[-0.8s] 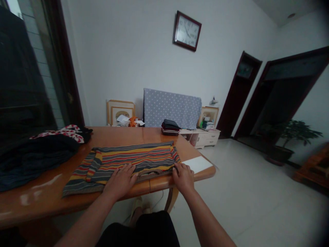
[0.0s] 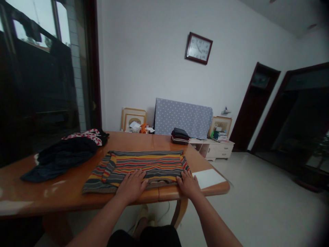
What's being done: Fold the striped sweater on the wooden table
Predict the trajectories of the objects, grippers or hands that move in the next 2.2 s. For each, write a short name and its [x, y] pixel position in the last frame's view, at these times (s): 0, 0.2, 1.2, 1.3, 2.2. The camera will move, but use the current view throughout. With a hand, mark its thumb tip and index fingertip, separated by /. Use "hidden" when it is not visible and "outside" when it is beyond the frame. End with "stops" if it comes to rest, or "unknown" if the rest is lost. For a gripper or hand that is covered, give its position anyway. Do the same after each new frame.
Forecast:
left hand: [147, 182]/[146, 174] [147, 183]/[146, 174] [124, 158]/[123, 154] [126, 159]/[123, 155] [129, 161]/[122, 156]
right hand: [178, 178]/[182, 173] [178, 179]/[182, 173] [176, 156]/[176, 156] [175, 155]/[175, 156] [173, 159]/[177, 156]

